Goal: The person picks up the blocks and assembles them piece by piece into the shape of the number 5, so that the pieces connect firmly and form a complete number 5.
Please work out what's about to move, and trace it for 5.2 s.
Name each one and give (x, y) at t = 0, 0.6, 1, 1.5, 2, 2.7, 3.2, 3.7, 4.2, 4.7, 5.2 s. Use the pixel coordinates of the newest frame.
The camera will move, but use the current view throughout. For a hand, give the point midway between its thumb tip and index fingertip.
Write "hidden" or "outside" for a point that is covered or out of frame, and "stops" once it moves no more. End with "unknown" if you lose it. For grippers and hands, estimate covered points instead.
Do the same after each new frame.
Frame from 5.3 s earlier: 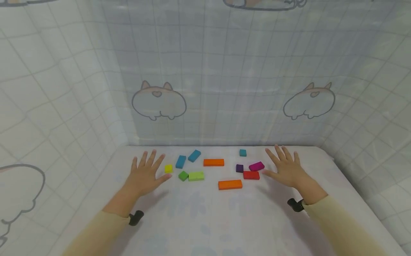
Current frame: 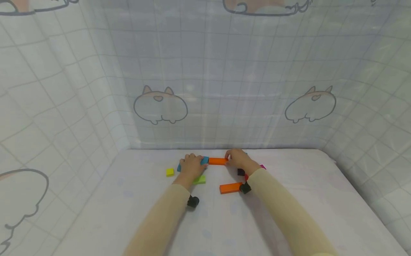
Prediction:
right hand: (220, 163) (222, 161) (224, 162) (223, 162) (224, 161) (225, 161) (231, 156) (239, 157) (241, 158) (241, 159) (238, 160)

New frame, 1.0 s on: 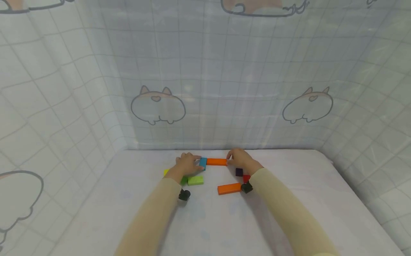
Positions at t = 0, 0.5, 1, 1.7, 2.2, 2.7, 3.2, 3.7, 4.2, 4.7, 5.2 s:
small teal cube: hidden hidden hidden hidden hidden (242, 157) (242, 158) (242, 157) (239, 160) (235, 162) (232, 161)
right hand: (222, 163) (221, 163) (222, 162) (223, 161) (229, 156) (237, 157) (239, 159) (239, 159) (235, 161) (231, 162) (228, 163)

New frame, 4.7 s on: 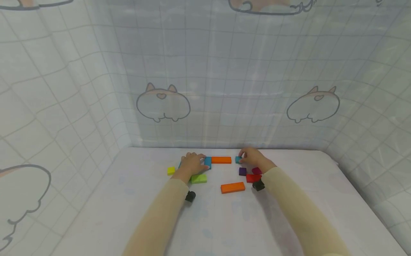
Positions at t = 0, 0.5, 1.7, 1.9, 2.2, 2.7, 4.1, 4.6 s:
left hand: (202, 163) (201, 163) (202, 162) (202, 162) (202, 162) (201, 162) (194, 174) (191, 179)
right hand: (234, 160) (232, 161) (230, 161) (230, 161) (230, 161) (229, 160) (235, 174) (235, 184)

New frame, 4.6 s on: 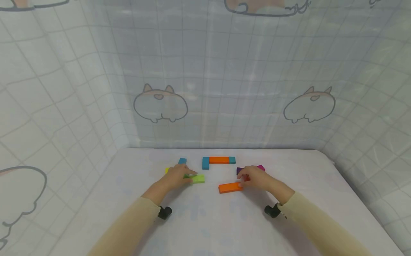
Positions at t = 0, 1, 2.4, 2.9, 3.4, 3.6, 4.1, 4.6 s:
lime green rectangular block: (197, 179) (198, 179) (203, 176) stops
long orange block: (231, 187) (229, 186) (224, 182) stops
left hand: (189, 180) (189, 182) (196, 178) (197, 178) (200, 178) stops

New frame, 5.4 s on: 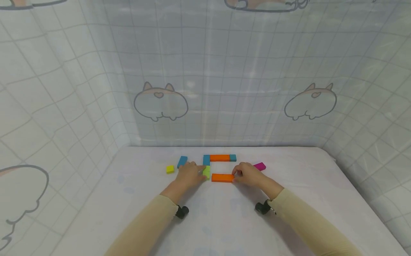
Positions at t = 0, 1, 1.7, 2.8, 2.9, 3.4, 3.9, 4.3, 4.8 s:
right hand: (227, 180) (225, 181) (225, 181) (225, 181) (225, 181) (226, 180) (231, 173) (234, 170) (235, 169)

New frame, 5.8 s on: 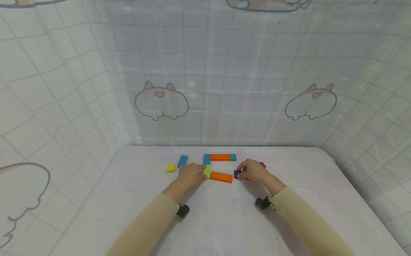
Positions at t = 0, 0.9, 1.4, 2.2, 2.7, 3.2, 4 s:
right hand: (232, 175) (231, 178) (231, 180) (231, 179) (231, 179) (235, 175) (247, 176)

